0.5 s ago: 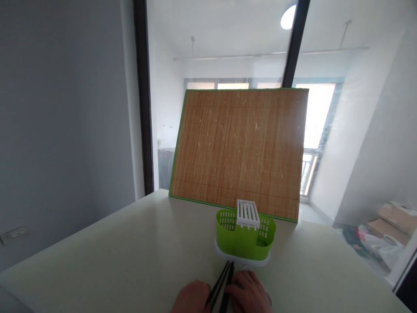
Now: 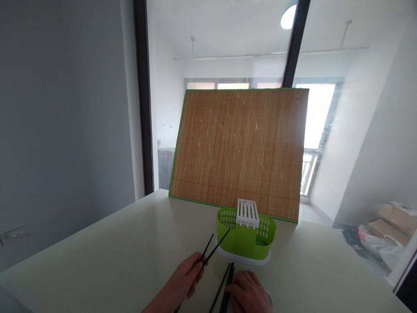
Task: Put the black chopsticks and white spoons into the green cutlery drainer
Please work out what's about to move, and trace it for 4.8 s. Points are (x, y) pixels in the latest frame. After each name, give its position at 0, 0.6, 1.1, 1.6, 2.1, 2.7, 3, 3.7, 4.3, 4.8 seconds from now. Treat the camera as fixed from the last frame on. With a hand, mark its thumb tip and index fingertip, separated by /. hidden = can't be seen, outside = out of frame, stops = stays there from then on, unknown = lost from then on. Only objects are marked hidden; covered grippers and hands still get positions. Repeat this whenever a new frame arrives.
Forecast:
pair of black chopsticks: (197, 269) (196, 269) (206, 271) (213, 278) (221, 285) (221, 287) (208, 229) (234, 208) (235, 209) (228, 216)
left hand: (207, 262)/(206, 267) (199, 262)/(202, 275) (214, 275)/(213, 280) unknown
right hand: (232, 297)/(227, 292) (233, 295)/(227, 291) (230, 294)/(227, 289) (211, 308)/(217, 307) (218, 298)/(216, 296) (214, 305)/(218, 301) (218, 311)/(219, 305) (210, 306)/(218, 305) unknown

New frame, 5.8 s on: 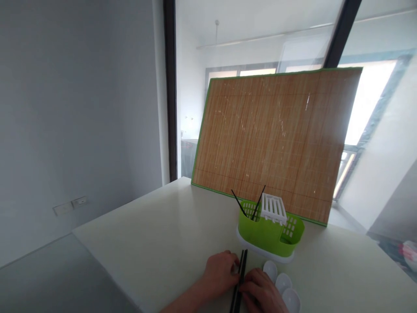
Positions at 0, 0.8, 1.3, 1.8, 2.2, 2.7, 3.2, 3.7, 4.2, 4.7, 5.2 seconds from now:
pair of black chopsticks: (250, 210) (250, 210) (250, 210) (250, 210) (250, 210) (250, 210) (250, 210) (250, 210) (250, 210) (248, 207) (254, 201)
pair of black chopsticks: (238, 282) (201, 264) (233, 249) (246, 260) (251, 265) (236, 186) (249, 195) (257, 189) (253, 202) (260, 204) (260, 204)
left hand: (236, 276)/(238, 268) (217, 254)/(222, 254) (241, 245)/(246, 244) (248, 254)/(248, 254) (252, 262)/(253, 265) (232, 185)/(232, 182) (247, 190)/(246, 189) (254, 183)/(253, 182) (251, 200)/(249, 202) (248, 202)/(241, 207) (251, 192)/(248, 196)
right hand: (246, 292)/(239, 293) (247, 291)/(243, 290) (245, 293)/(245, 281) (237, 293)/(239, 284) (234, 293)/(239, 289) (237, 296)/(235, 285) (237, 293)/(236, 287) stops

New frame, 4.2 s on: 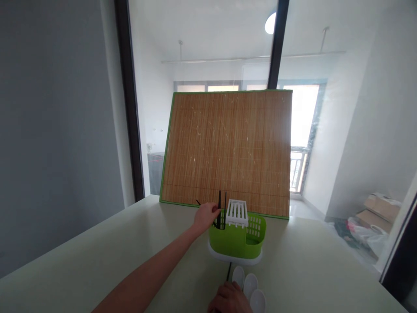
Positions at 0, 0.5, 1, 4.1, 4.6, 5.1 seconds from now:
pair of black chopsticks: (218, 217) (215, 217) (222, 210) stops
pair of black chopsticks: (229, 275) (229, 275) (229, 275) (221, 296) (199, 306) (218, 277)
left hand: (219, 209)/(217, 212) (217, 212)/(211, 219) (219, 201)/(217, 206) outside (194, 311)/(197, 307) (219, 285)/(219, 283)
right hand: outside/(209, 312) outside outside/(211, 312) (226, 301)/(215, 290) (222, 307)/(218, 309) outside/(215, 311)

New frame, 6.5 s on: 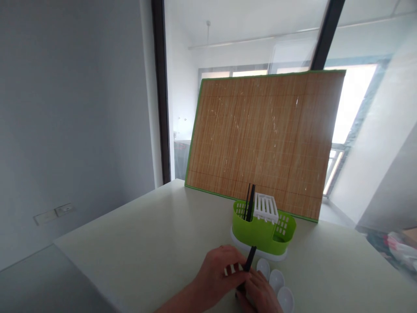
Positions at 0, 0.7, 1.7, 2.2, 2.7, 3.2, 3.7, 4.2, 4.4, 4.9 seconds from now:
pair of black chopsticks: (247, 270) (244, 195) (244, 202) (247, 204) stops
white spoon: (263, 270) (263, 270) (263, 270) (263, 270) (257, 270) (252, 271) (249, 269) (248, 268) (247, 268) (254, 257)
left hand: (250, 279)/(252, 274) (247, 193)/(244, 191) (248, 202)/(245, 190) (242, 208)/(241, 201) (267, 281)/(268, 282) (261, 275)/(257, 263) (253, 272)/(248, 259) (249, 270)/(245, 255) (247, 267)/(245, 263) (253, 255)/(252, 256)
right hand: (241, 290)/(240, 292) (246, 285)/(239, 284) (244, 288)/(241, 289) (251, 280)/(244, 281) (261, 275)/(255, 268) (259, 275)/(253, 267) (258, 276)/(253, 269) (257, 276)/(251, 271) (257, 276)/(251, 270) (250, 275)/(253, 264)

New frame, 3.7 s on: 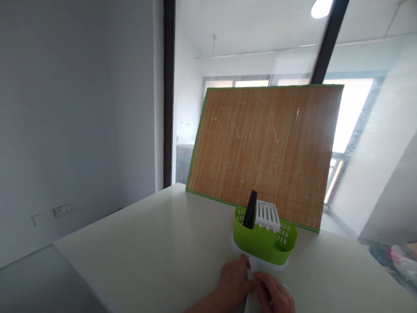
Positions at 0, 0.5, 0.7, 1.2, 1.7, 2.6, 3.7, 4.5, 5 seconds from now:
white spoon: (250, 279) (248, 278) (248, 278) (255, 266) (257, 265) (244, 210) stops
white spoon: (282, 290) (282, 290) (282, 290) (282, 290) (282, 290) (282, 290) (279, 294) (271, 283) (270, 275)
left hand: (253, 282)/(249, 268) (249, 280)/(246, 263) (248, 277)/(245, 272) (255, 264)/(253, 265) (254, 268)/(254, 268) (242, 210)/(239, 214) outside/(265, 312) (265, 299)/(262, 300) (264, 281)/(260, 289)
right hand: (260, 286)/(254, 279) (258, 286)/(252, 280) (258, 287)/(252, 280) (251, 285)/(254, 273) (251, 290)/(249, 286) (252, 288)/(246, 278) (281, 277)/(281, 280) (279, 274)/(277, 270) (265, 284)/(262, 278)

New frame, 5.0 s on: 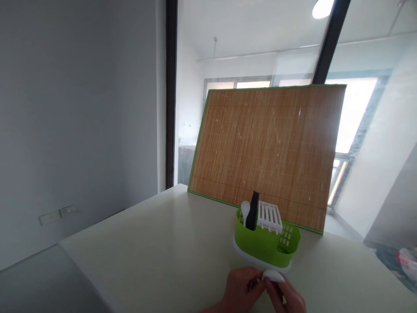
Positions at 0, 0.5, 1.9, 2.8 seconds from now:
white spoon: (272, 277) (260, 263) (243, 213) (243, 213)
left hand: (266, 283)/(262, 291) (256, 264)/(255, 269) (240, 210)/(239, 207) outside
right hand: (267, 286)/(264, 280) (264, 286)/(261, 272) (264, 285)/(258, 281) (288, 273)/(287, 266)

